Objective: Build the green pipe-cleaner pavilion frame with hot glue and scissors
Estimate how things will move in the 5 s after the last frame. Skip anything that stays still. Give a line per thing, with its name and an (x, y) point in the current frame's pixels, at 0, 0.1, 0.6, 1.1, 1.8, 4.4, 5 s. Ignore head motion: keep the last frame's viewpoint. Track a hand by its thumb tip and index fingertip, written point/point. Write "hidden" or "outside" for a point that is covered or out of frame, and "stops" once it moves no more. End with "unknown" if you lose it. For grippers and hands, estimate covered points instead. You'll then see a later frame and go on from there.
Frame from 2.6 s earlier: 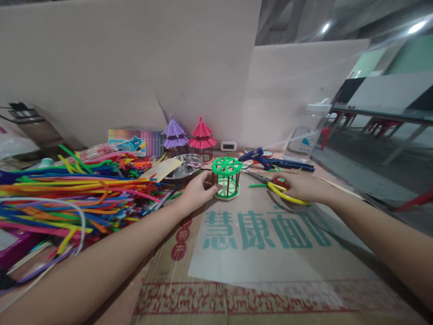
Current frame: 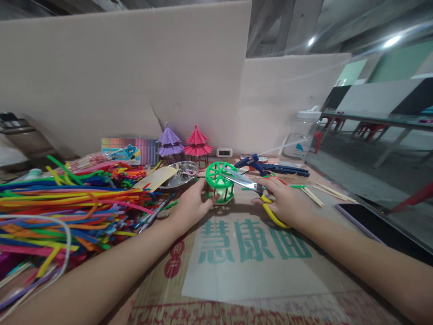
bunch of multicolored pipe cleaners: (71, 208) (71, 208) (71, 208) (71, 208) (71, 208) (33, 216) (57, 202)
left hand: (216, 195)/(214, 187) (216, 195)/(214, 187) (218, 195)/(214, 190) (217, 194)/(215, 187) (217, 195)/(213, 187) (125, 187)/(126, 182) (126, 184)/(135, 173)

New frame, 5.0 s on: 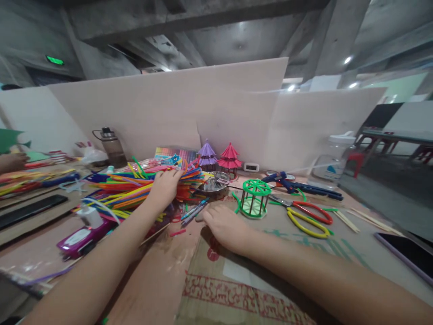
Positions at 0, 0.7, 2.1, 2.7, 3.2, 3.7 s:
long green pipe cleaner: (237, 199) (215, 203) (299, 181) (277, 176) (285, 197) (306, 234)
bunch of multicolored pipe cleaners: (144, 188) (141, 193) (153, 185) stops
left hand: (180, 182)/(184, 174) (184, 184)/(182, 181) (259, 172)/(255, 178) (265, 172)/(258, 179) (264, 184)/(258, 182) (255, 205)/(258, 186)
right hand: (210, 221)/(207, 220) (229, 205)/(224, 208) (307, 158)/(296, 160) (285, 174)/(277, 177) (288, 194)/(288, 201) (297, 201)/(289, 194)

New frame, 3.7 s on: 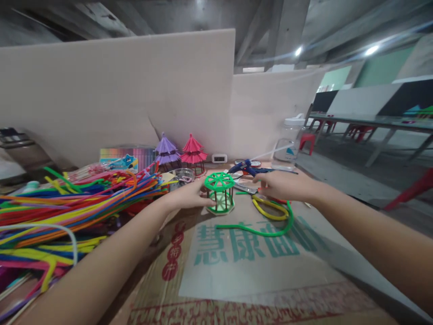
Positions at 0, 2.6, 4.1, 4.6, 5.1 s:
red and yellow handled scissors: (260, 195) (250, 191) (250, 191) (251, 190) (254, 189)
left hand: (217, 205)/(222, 182) (218, 205)/(211, 181) unknown
right hand: (259, 192)/(253, 186) (244, 200)/(243, 184) (245, 199)/(245, 184) (246, 198)/(246, 187) (246, 196)/(249, 184)

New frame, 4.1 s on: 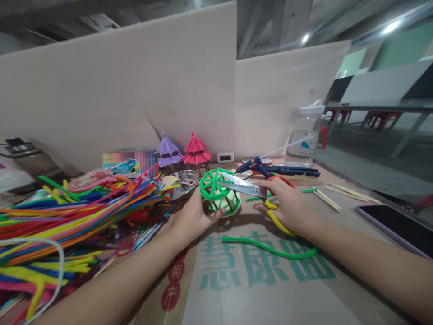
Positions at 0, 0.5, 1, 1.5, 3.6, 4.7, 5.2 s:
green pipe-cleaner pavilion frame: hidden (220, 192) (220, 191) (221, 192) hidden (223, 196) (223, 200)

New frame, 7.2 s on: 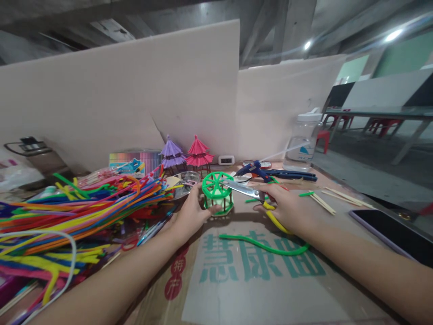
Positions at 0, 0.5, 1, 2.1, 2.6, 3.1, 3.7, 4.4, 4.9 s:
green pipe-cleaner pavilion frame: (218, 192) (217, 192) (216, 192) (219, 193) (226, 200) (224, 199) (225, 202) (225, 202) (223, 197)
red and yellow handled scissors: (262, 196) (262, 195) (262, 196) (263, 198) (270, 189) (271, 186) (270, 188) stops
left hand: (222, 205)/(211, 183) (221, 204)/(210, 183) (220, 204)/(208, 184) (222, 206)/(211, 183) (221, 208)/(220, 189) (223, 212)/(220, 191) (224, 212)/(219, 189) (224, 216)/(221, 193) (222, 209)/(216, 193)
right hand: (257, 204)/(257, 195) (255, 203)/(254, 189) (256, 204)/(254, 190) (260, 204)/(259, 194) (260, 194)/(265, 182) stops

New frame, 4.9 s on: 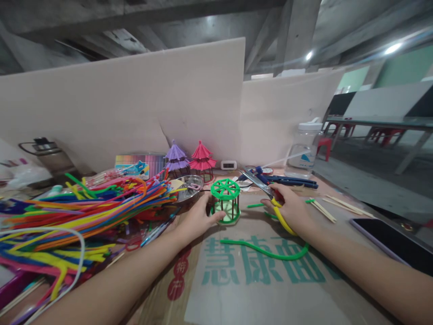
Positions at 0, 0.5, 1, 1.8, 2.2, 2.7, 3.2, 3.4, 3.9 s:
green pipe-cleaner pavilion frame: (225, 201) (224, 196) (220, 192) (222, 196) (224, 199) (225, 203) (225, 201) (221, 195) (221, 196)
red and yellow handled scissors: (270, 194) (271, 195) (264, 200) (263, 202) (266, 200) (268, 198) (268, 197) (265, 200) (265, 201)
left hand: (224, 213)/(219, 196) (224, 212)/(217, 188) (222, 209)/(213, 189) (221, 213)/(213, 189) (223, 210)/(216, 195) (222, 211)/(222, 193) (223, 212)/(224, 195) (222, 209)/(216, 187) (223, 210)/(216, 186)
right hand: (261, 198)/(266, 188) (262, 201)/(266, 189) (260, 209)/(257, 194) (258, 208)/(258, 198) (259, 205)/(260, 195) (260, 204)/(262, 191) (260, 203)/(262, 191) (259, 207)/(259, 192) (259, 208)/(256, 192)

